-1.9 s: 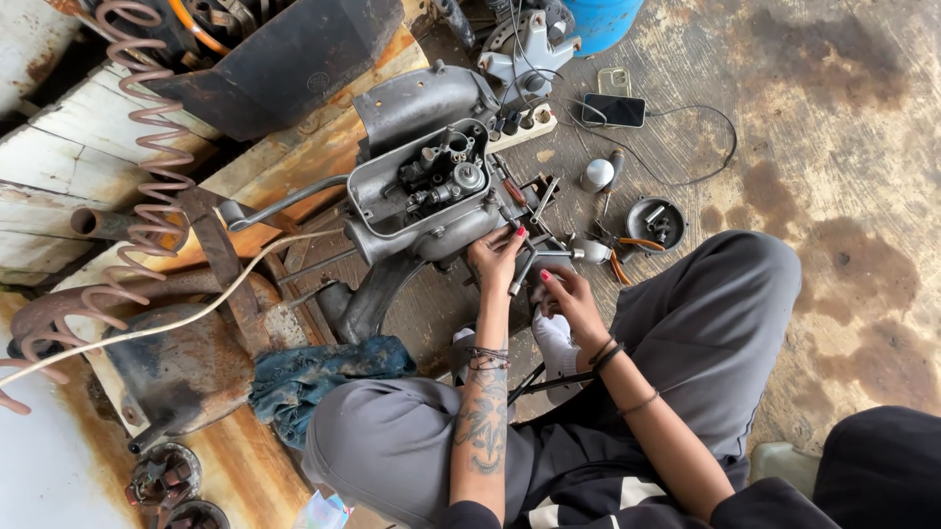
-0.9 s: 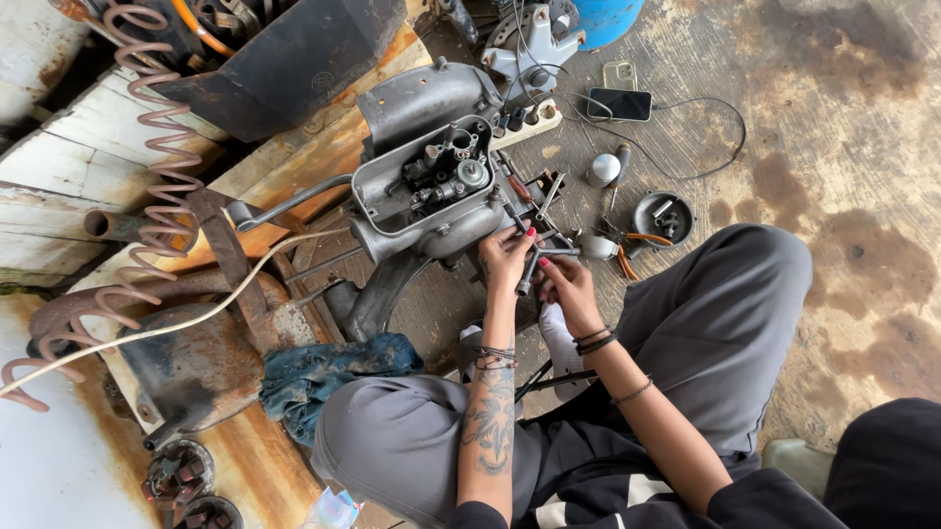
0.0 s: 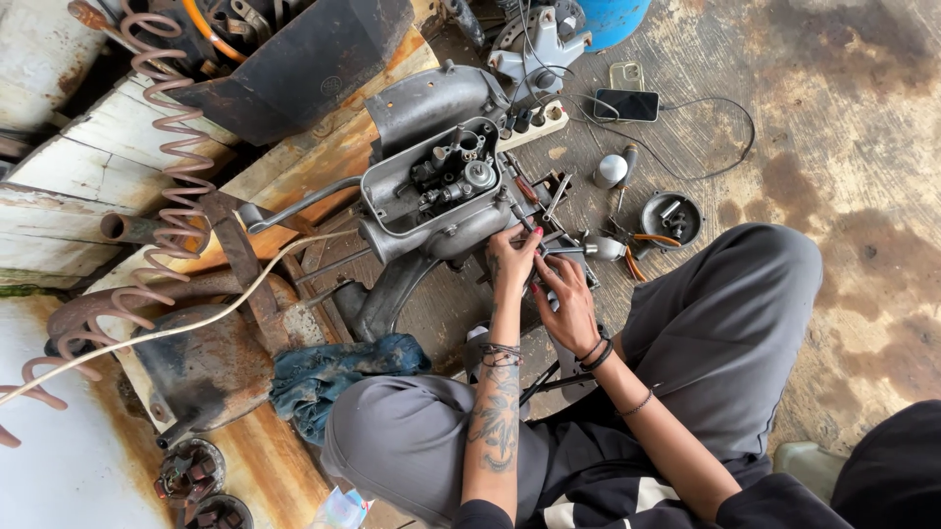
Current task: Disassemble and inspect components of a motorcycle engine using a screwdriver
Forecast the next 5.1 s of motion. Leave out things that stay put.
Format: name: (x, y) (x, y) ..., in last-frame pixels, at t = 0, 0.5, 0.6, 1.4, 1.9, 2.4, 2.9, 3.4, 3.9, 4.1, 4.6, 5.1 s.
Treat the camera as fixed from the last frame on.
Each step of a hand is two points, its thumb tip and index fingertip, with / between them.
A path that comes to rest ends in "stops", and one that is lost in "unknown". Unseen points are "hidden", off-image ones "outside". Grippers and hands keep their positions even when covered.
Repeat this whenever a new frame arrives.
right hand: (537, 289)/(533, 256) (568, 265)/(570, 239) (564, 265)/(564, 234) (560, 274)/(553, 262) (564, 265)/(550, 255) (536, 265)/(550, 229) (545, 256)/(549, 253) (551, 289)/(534, 251) (572, 273)/(573, 259) (573, 261)/(568, 233) (563, 290)/(548, 269) (558, 270)/(553, 241)

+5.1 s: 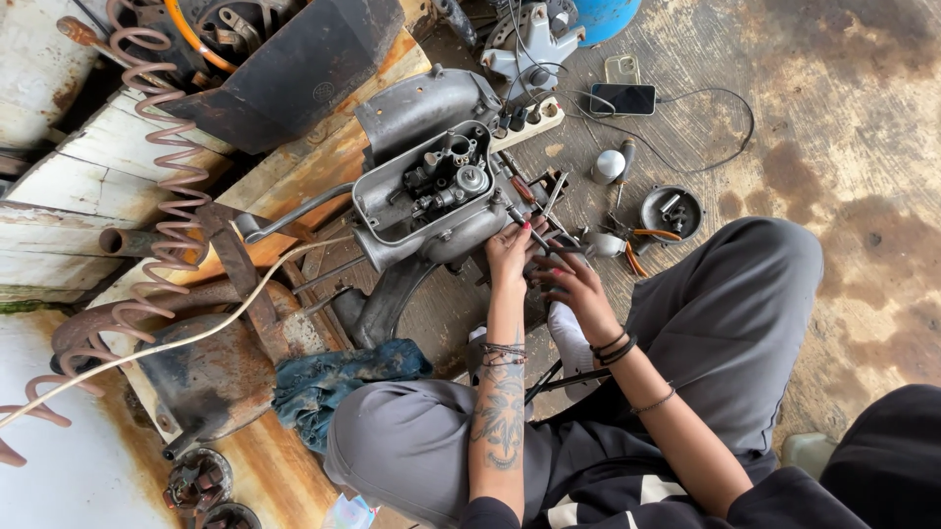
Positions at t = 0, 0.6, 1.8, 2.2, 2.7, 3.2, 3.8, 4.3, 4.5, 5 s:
right hand: (555, 270)/(550, 240) (581, 265)/(580, 239) (528, 308)/(523, 268) (565, 279)/(570, 255) (553, 276)/(549, 246) (549, 282)/(537, 271) (546, 256)/(540, 264) (533, 261)/(545, 259) (550, 265)/(555, 258) (551, 262)/(545, 256)

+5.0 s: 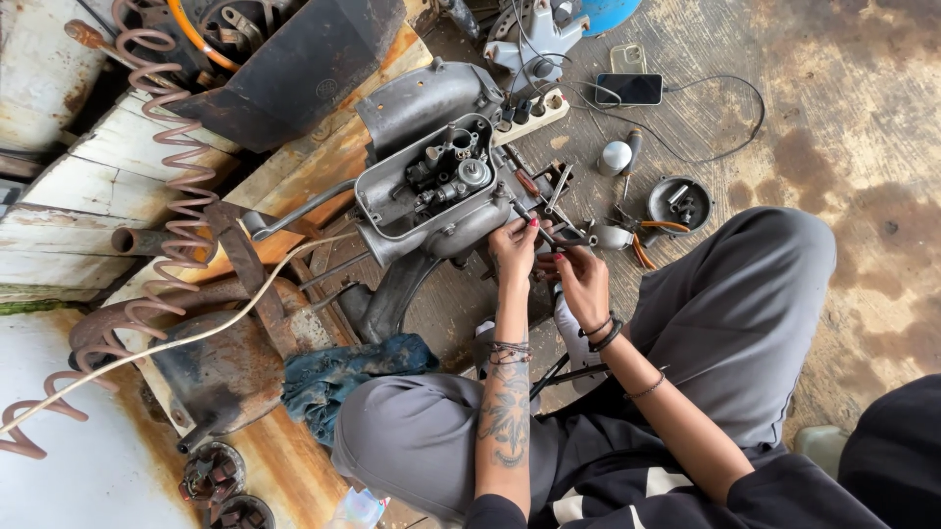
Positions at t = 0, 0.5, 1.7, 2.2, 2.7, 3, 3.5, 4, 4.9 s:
right hand: (557, 256)/(551, 250) (562, 272)/(551, 235) (559, 248)/(558, 245) (576, 273)/(574, 261) (581, 260)/(583, 235) (560, 279)/(546, 254) (570, 262)/(551, 253) (580, 258)/(548, 256) (563, 269)/(546, 251)

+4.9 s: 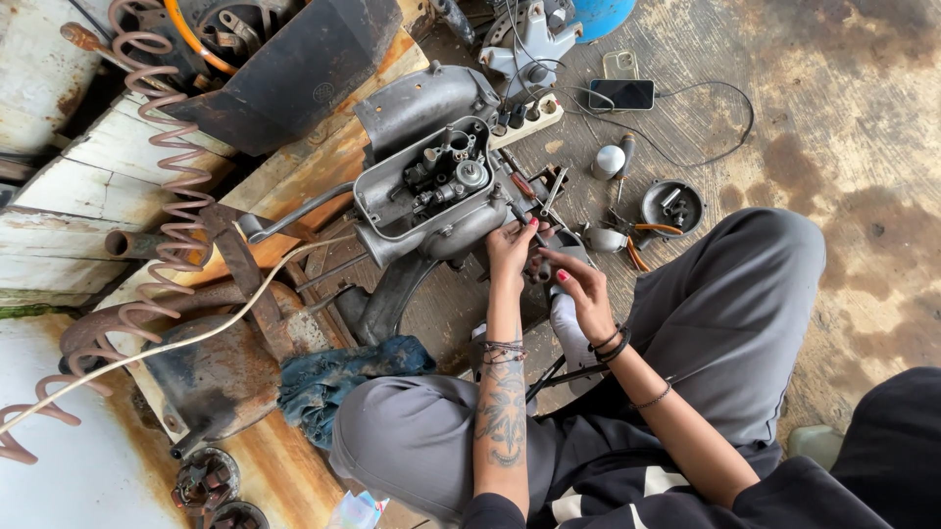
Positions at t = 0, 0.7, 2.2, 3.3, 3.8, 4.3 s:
right hand: (557, 271)/(541, 254) (540, 281)/(535, 262) (565, 259)/(563, 241) (551, 249)/(550, 250) (567, 255)/(564, 233) (568, 251)/(539, 254)

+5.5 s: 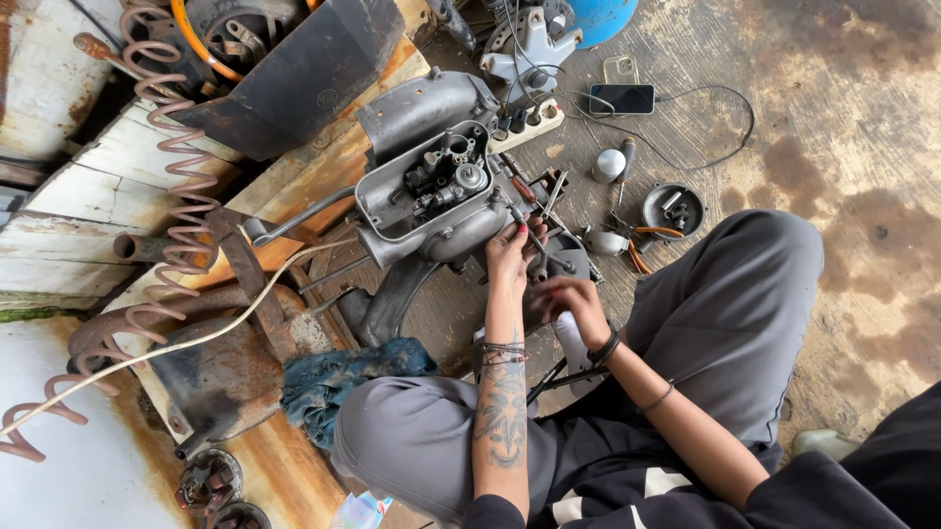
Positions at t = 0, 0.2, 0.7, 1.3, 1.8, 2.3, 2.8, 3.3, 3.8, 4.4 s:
Y-shaped socket wrench: (543, 254) (545, 253) (541, 256) (547, 253) (544, 251) (545, 252) (543, 254) (537, 262) (535, 265) (583, 270)
left hand: (522, 225)/(526, 214) (523, 224)/(526, 214) (524, 224)/(524, 218) (528, 223)/(527, 212) (528, 224)/(528, 212) (533, 221)/(528, 212) (534, 220)/(529, 215) (508, 214)/(527, 211) (519, 221)/(528, 226) (589, 256)/(593, 242)
right hand: (555, 293)/(537, 290) (564, 261)/(552, 265) (565, 283)/(565, 255) (562, 288)/(553, 269) (576, 312)/(556, 292) (623, 262)/(592, 250) (615, 278)/(594, 250) (610, 291)/(584, 284) (616, 292)/(592, 283) (598, 244)/(592, 237)

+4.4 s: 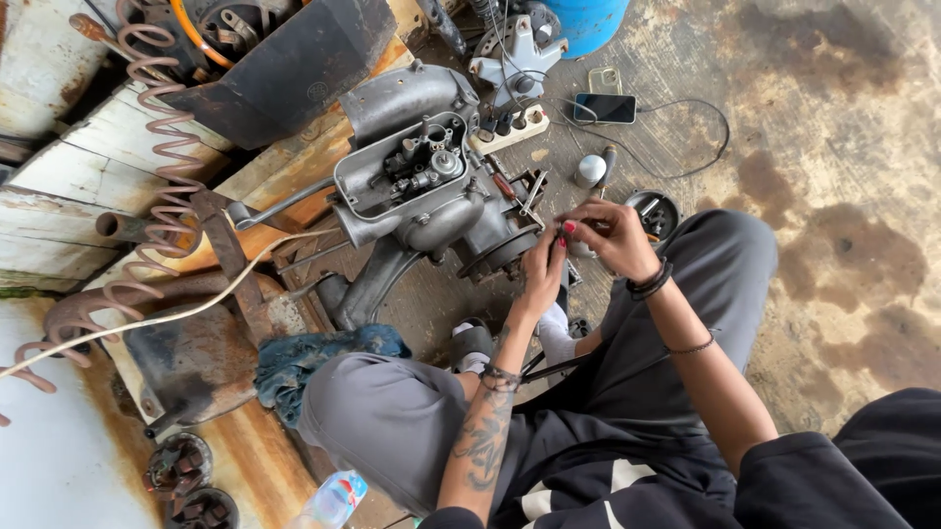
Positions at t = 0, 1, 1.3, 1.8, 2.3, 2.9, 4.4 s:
Y-shaped socket wrench: (556, 253) (538, 308) (523, 316) (498, 316) (484, 310) (514, 293) (515, 230)
small metal bolt: (562, 228) (586, 299) (579, 302) (552, 297) (546, 300) (572, 293) hidden
left hand: (561, 239)/(566, 226) (584, 308)/(581, 295) (579, 311)/(572, 299) (554, 307)/(550, 291) (546, 305)/(542, 289) (575, 300)/(572, 287) (552, 241)/(547, 234)
right hand: (568, 225)/(564, 219) (594, 298)/(597, 292) (587, 301)/(588, 289) (552, 303)/(560, 291) (548, 305)/(557, 293) (570, 306)/(573, 295) (656, 213)/(654, 216)

